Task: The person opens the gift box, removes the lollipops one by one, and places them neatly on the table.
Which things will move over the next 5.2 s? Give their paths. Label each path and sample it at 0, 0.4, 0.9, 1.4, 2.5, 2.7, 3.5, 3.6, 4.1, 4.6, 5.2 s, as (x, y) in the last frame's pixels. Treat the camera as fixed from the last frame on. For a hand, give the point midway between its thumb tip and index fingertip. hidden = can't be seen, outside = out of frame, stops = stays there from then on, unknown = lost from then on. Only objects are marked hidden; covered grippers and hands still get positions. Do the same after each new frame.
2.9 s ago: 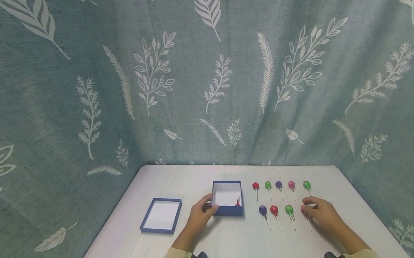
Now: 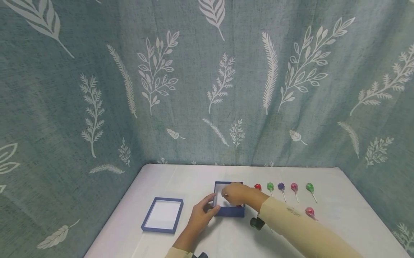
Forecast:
red lollipop with white stick: (239, 206) hidden hidden hidden (219, 193) (219, 192) (222, 189) (224, 189) (227, 186) (228, 183) (240, 184)
right hand: (218, 196) (219, 199) (217, 204) (215, 206) (211, 197) (211, 195) (216, 191) (217, 191) (219, 186) (218, 182) (230, 182)

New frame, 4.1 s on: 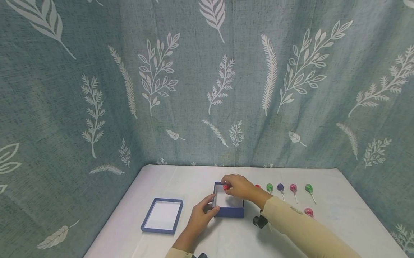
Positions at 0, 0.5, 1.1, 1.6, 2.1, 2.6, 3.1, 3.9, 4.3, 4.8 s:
red lollipop with white stick: (226, 187) (227, 183) (240, 185) (251, 186) (263, 189) (281, 195) (301, 201) (319, 215) (317, 217) (321, 215)
right hand: (218, 187) (218, 183) (230, 182) (241, 183) (254, 185) (270, 189) (289, 193) (308, 204) (306, 206) (312, 205)

